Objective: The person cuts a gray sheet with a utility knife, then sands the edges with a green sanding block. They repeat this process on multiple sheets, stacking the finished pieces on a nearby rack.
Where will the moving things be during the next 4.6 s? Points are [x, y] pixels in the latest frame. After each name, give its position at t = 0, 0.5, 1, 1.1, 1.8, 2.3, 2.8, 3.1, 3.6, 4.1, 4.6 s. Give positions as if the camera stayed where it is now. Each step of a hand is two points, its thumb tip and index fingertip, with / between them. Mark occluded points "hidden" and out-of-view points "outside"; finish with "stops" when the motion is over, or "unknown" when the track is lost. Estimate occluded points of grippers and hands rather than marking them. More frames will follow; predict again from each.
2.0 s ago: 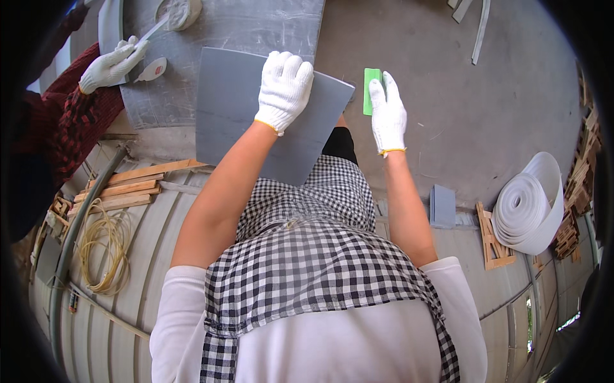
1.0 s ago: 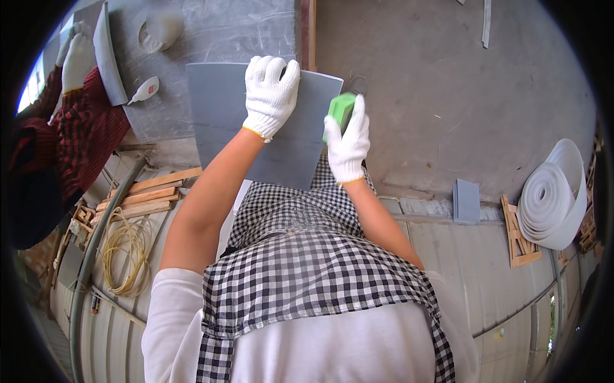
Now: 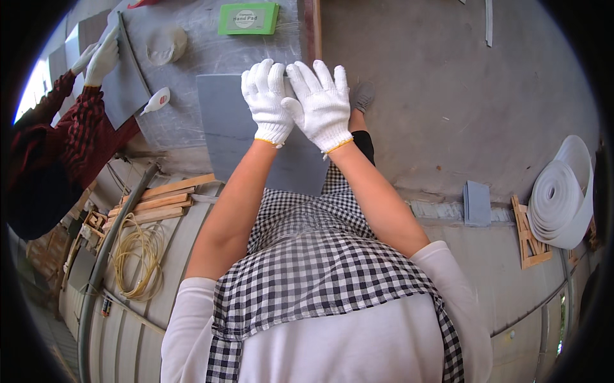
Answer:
gray square sheet: [269, 132] [271, 133] [269, 133] [270, 131] [272, 122] [239, 150] [186, 176] [180, 183] [185, 175] [190, 171] [193, 181]
thin metal knife blade: hidden hidden hidden hidden outside outside outside outside outside outside [175, 174]
left hand: [287, 81]/[281, 66] [285, 79]/[283, 63] [286, 77]/[286, 63] [287, 76]/[286, 63] [286, 136]/[264, 122] [256, 150]/[217, 109] [185, 153]/[169, 142] [168, 181]/[161, 178] [173, 175]/[169, 169] [202, 161]/[179, 169] [205, 165]/[186, 174]
right hand: [284, 98]/[293, 69] [325, 89]/[343, 67] [365, 103]/[360, 98] [343, 100]/[334, 96] [319, 138]/[319, 130] [265, 170]/[283, 152] [211, 226]/[203, 185] [254, 70]/[258, 67] outside outside [155, 161]/[163, 152]

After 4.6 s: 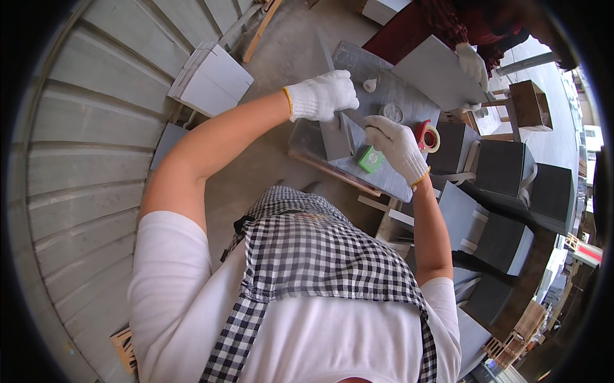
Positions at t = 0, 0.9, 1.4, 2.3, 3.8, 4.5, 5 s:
gray square sheet: [332, 103] [319, 107] [321, 105] [323, 107] [328, 106] stops
thin metal knife blade: [355, 123] [331, 146] [336, 146] [334, 149] [357, 152] [346, 136] [350, 156]
left hand: [334, 117]/[340, 107] [316, 111]/[317, 96] [321, 112]/[322, 95] [324, 117]/[327, 99] [333, 113]/[336, 112] [337, 116]/[339, 111] [336, 120]/[338, 110]
right hand: [371, 132]/[366, 126] [344, 152]/[350, 153] [349, 152]/[353, 151] [351, 151]/[355, 152] [364, 155]/[371, 157] [361, 141]/[362, 143] [363, 162]/[363, 160]

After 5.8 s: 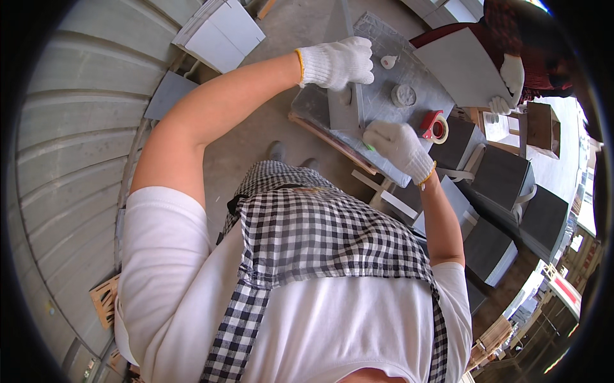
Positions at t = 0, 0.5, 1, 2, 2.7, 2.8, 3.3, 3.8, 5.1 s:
green sanding block: [369, 145] [369, 145] [377, 134] [352, 74] [361, 75] [359, 76] [391, 67] [376, 111] [399, 112]
thin metal knife blade: [357, 137] [402, 147] hidden hidden hidden hidden hidden hidden hidden
left hand: [345, 95]/[351, 79] [343, 87]/[346, 77] [338, 93]/[347, 75] [346, 62]/[351, 47] [354, 61]/[358, 51] [353, 60]/[356, 50] [355, 67]/[361, 53] [356, 70]/[363, 53] [352, 72]/[360, 53]
right hand: [368, 140]/[370, 140] [400, 155]/[401, 152] [374, 135]/[397, 131] [358, 109]/[365, 71] [366, 113]/[372, 78] [365, 112]/[368, 77] [391, 101]/[410, 71] [372, 141]/[389, 108] [392, 131]/[412, 111]

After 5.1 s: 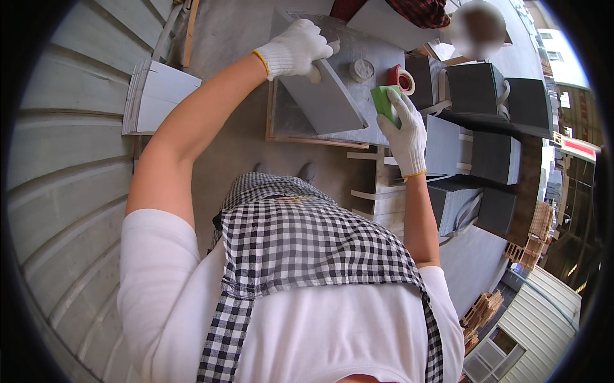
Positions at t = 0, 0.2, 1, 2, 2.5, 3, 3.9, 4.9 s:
gray square sheet: [315, 79] [314, 78] [316, 81] [312, 80] [303, 75] [304, 68] [303, 76] [303, 77]
green sanding block: [388, 105] [363, 112] [385, 126] [342, 138] [365, 124] [351, 116] [351, 126] [342, 109]
left hand: [316, 79]/[315, 59] [315, 77]/[314, 57] [314, 79]/[311, 58] [307, 78]/[304, 57] [298, 77]/[296, 57] [302, 75]/[300, 58] [304, 80]/[301, 63] [299, 80]/[295, 59]
right hand: [380, 117]/[388, 91] [359, 128]/[363, 99] [383, 131]/[393, 115] [337, 140]/[356, 135] [355, 135]/[378, 120] [349, 131]/[358, 110] [350, 144]/[353, 118] [340, 111]/[355, 101]

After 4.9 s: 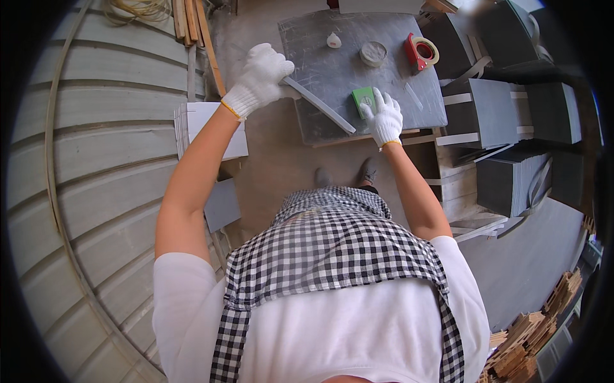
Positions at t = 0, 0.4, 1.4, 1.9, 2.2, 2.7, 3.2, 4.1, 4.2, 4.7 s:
thin metal knife blade: [413, 97] [413, 97] [413, 97] [403, 115] [406, 122] [366, 116] [363, 116] [359, 120] stops
left hand: [294, 94]/[280, 77] [292, 94]/[275, 81] [323, 116]/[328, 85] [338, 138]/[345, 95] [343, 143]/[341, 104] [357, 138]/[358, 102] [356, 135]/[368, 102] [352, 132]/[360, 111] stops
right hand: [361, 105]/[374, 90] [364, 95]/[344, 85] [407, 108]/[417, 96] [406, 133]/[408, 123] [412, 130]/[413, 129] [385, 128]/[385, 122] [378, 129]/[382, 128] [374, 133]/[379, 134] stops

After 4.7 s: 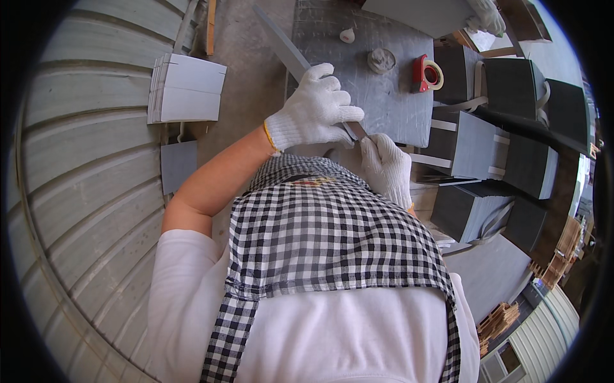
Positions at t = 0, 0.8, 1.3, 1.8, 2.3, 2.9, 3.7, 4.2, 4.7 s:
left hand: [344, 136]/[355, 118] [347, 136]/[355, 117] [347, 135]/[353, 116] [350, 139]/[366, 110] [353, 138]/[371, 114] [352, 134]/[362, 114] [353, 140]/[372, 108] [352, 140]/[368, 111] [354, 136]/[356, 113]

